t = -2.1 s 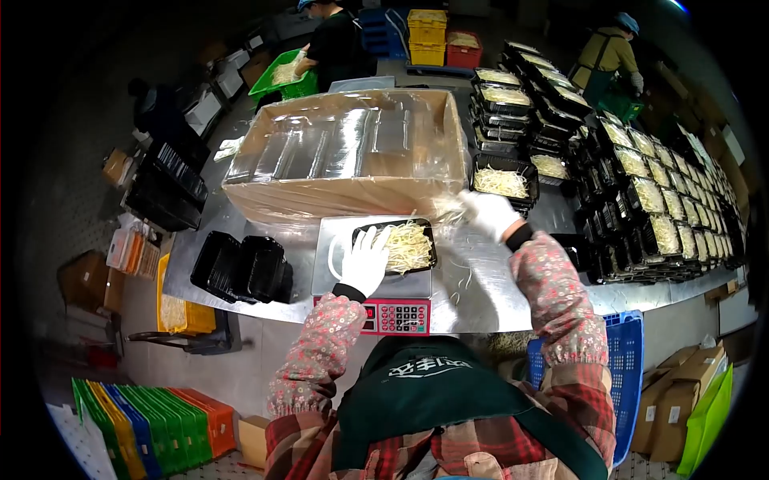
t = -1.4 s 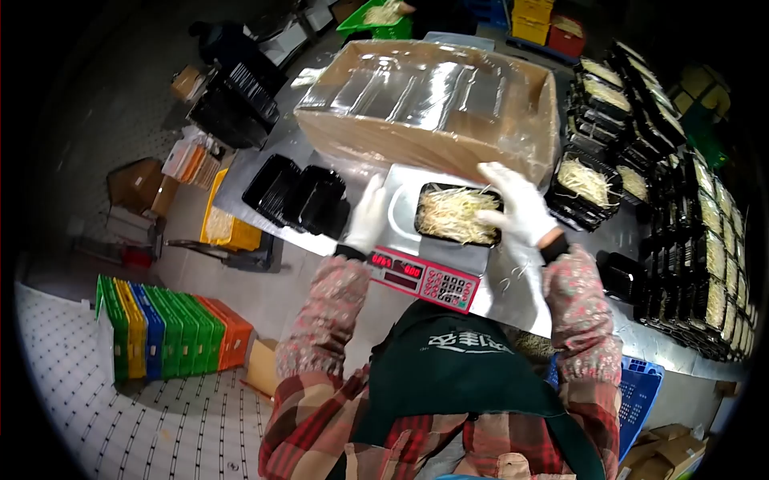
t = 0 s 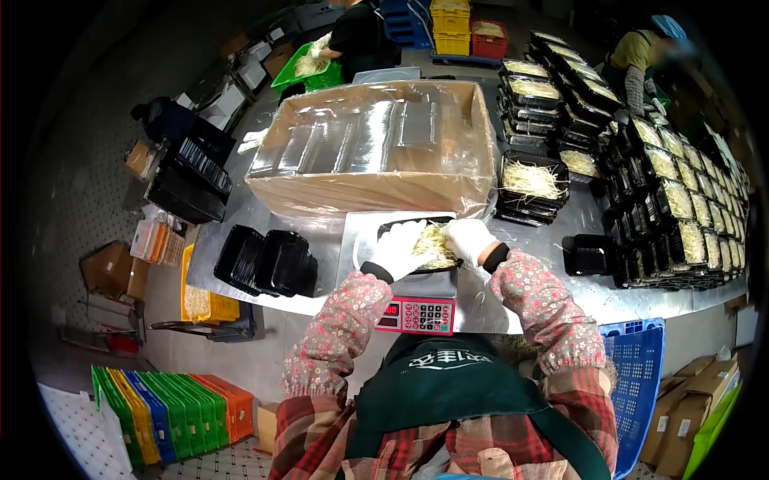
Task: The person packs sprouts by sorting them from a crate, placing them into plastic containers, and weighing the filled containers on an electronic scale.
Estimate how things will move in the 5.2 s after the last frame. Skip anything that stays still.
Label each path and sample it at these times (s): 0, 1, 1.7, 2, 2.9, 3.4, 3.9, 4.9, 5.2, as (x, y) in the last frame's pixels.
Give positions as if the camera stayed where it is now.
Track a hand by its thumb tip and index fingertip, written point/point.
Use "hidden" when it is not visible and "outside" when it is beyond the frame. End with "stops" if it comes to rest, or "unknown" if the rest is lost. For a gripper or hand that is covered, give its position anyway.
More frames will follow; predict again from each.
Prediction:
clear plastic lid: hidden hidden hidden hidden hidden hidden hidden (397, 222) (419, 243)
left hand: (430, 257)/(423, 223) (405, 248)/(398, 228) (315, 259)/(314, 245) (349, 257)/(346, 242) (407, 248)/(410, 236) (424, 253)/(416, 221) (439, 255)/(428, 223) (354, 223)/(353, 205) (384, 232)/(379, 223)
right hand: (450, 242)/(449, 235) (414, 258)/(413, 225) (515, 219)/(508, 208) (452, 256)/(449, 254) (443, 237)/(441, 234) (474, 211)/(475, 193) (423, 191)/(425, 182) (452, 220)/(436, 192) (450, 225)/(450, 214)

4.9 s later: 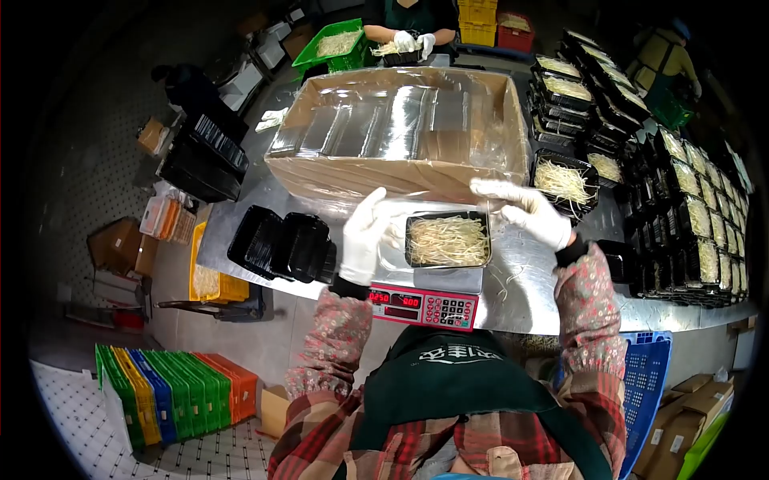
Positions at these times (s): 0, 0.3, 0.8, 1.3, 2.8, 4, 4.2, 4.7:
black plastic tray of sprouts: (447, 240) (449, 239) (447, 239) (449, 239) (610, 159) stops
black plastic tray of sprouts: (564, 181) (564, 181) (564, 181) (564, 181) (564, 181) (548, 185) (482, 204) (436, 237)
clear plastic lid: (435, 216) (449, 237) (447, 238) (449, 238) (610, 158) stops
left hand: (388, 213)/(386, 193) (414, 223)/(409, 213) (414, 221)/(415, 215) (412, 263)/(410, 261) (441, 259)/(441, 252) (482, 271)/(477, 247) (493, 356)/(503, 346) (398, 257)/(395, 231)
right hand: (494, 219)/(478, 188) (483, 221)/(482, 210) (474, 214)/(474, 217) (483, 259)/(491, 259) (617, 161)/(613, 169) (591, 200)/(593, 193) (526, 215)/(528, 210) (463, 253)/(464, 247)

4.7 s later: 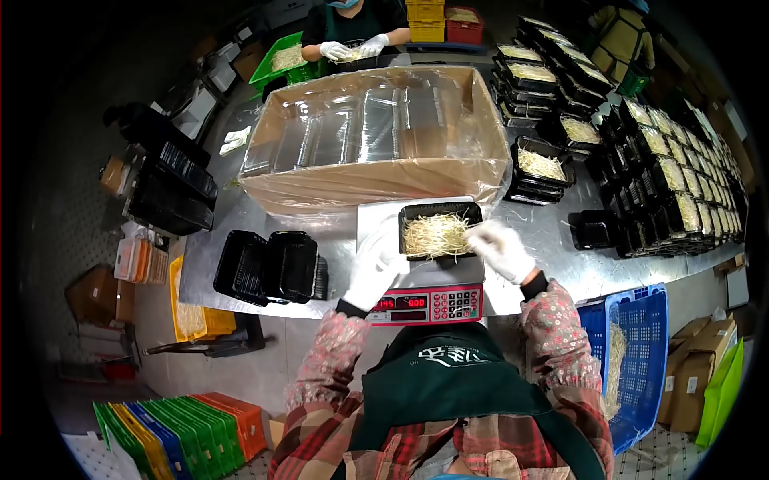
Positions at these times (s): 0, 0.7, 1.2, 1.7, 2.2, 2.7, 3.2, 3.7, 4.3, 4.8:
left hand: (403, 257)/(397, 232) (442, 234)/(443, 215) (511, 232)/(512, 199) (636, 355)/(653, 335) (615, 368)/(621, 360) (595, 364)/(609, 355) (599, 359)/(610, 349) (611, 361)/(614, 361) (600, 365)/(623, 358) (622, 358)/(622, 357)
right hand: (470, 242)/(469, 237) (446, 224)/(447, 219) (540, 281)/(547, 254) (614, 390)/(631, 388) (612, 380)/(612, 377) (600, 389)/(613, 375) (599, 391)/(613, 374) (639, 380)/(644, 375) (603, 383)/(625, 369) (629, 387)/(627, 386)

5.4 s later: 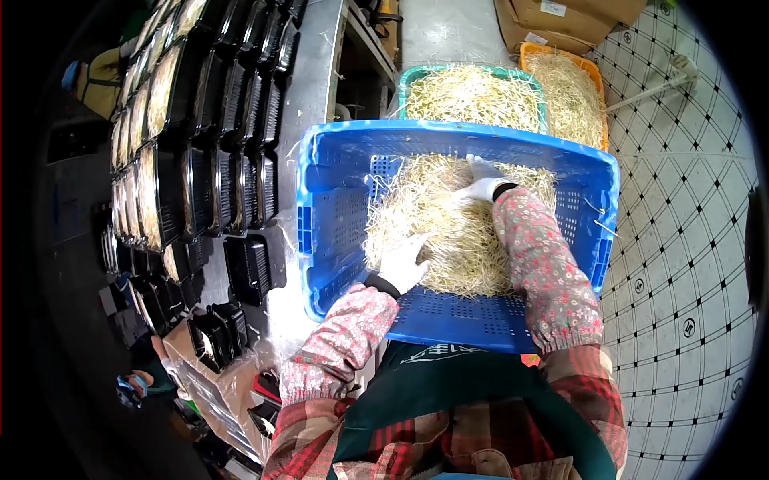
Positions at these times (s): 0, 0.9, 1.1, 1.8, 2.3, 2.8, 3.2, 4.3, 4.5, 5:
handful of sprouts: (454, 210) (422, 253) (433, 251) (434, 270) (237, 460) (256, 464) (249, 402) (257, 461) (254, 438) (259, 452)
left hand: (426, 265)/(424, 233) (332, 370)/(324, 357) (327, 394)/(316, 386) (285, 457)/(278, 460) (264, 443)/(255, 442) (264, 443)/(254, 444) (271, 437)/(261, 437) (265, 450)/(257, 441) (264, 445)/(256, 441) (265, 433)/(255, 430)
right hand: (452, 201)/(471, 156) (437, 260)/(437, 216) (447, 257)/(438, 214) (439, 256)/(444, 215) (250, 439)/(225, 435) (264, 444)/(246, 439) (264, 383)/(240, 372) (258, 437)/(249, 436) (273, 434)/(264, 432) (263, 418)/(259, 413)

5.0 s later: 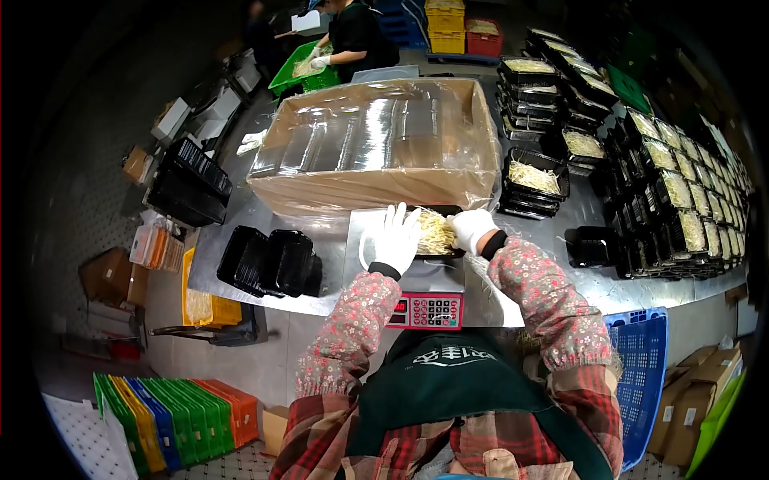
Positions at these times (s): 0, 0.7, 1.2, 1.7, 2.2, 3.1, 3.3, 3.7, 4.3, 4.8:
black plastic tray of sprouts: (427, 233) (427, 233) (427, 233) (427, 233) (427, 233) (430, 232) (430, 233) (427, 232) (371, 223) (405, 235)
left hand: (415, 228)/(415, 209) (351, 218)/(341, 199) (391, 225)/(387, 209) (409, 235)/(404, 215) (411, 235)/(408, 216) (432, 231)/(433, 211) (399, 222)/(399, 200) (424, 233)/(426, 215) (368, 218)/(367, 209) (405, 234)/(401, 215)
right hand: (456, 237)/(456, 228) (545, 166)/(546, 153) (412, 236)/(398, 213) (429, 232)/(421, 218) (475, 194)/(470, 190) (501, 190)/(502, 187) (541, 173)/(542, 167) (427, 233)/(432, 214) (409, 296)/(399, 270) (458, 227)/(458, 208)

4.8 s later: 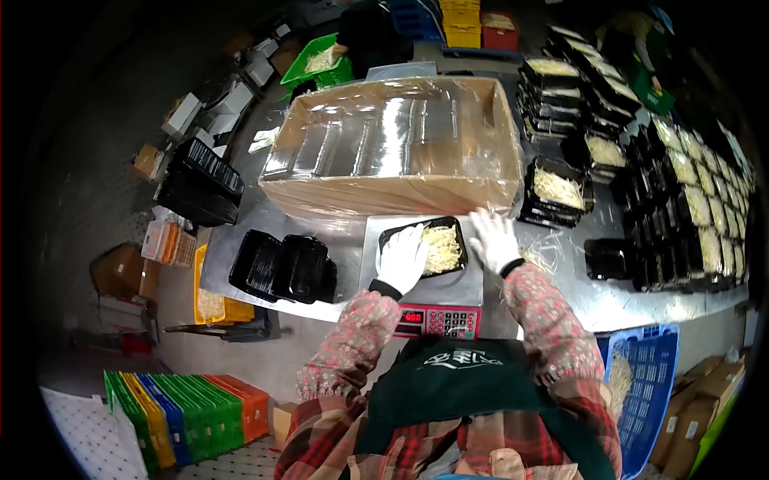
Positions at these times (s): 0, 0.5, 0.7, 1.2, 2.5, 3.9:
clear plastic lid: hidden hidden hidden (445, 157) (380, 226) (427, 252)
left hand: (424, 247)/(420, 226) (436, 240)/(434, 233) (436, 240)/(434, 224) (317, 242)/(322, 232) (330, 250)/(326, 231) (386, 257)/(386, 247)
right hand: (478, 238)/(478, 218) (418, 234)/(424, 211) (432, 175)/(434, 167) (460, 148)/(458, 147) (447, 219)/(444, 179) (462, 245)/(461, 229)

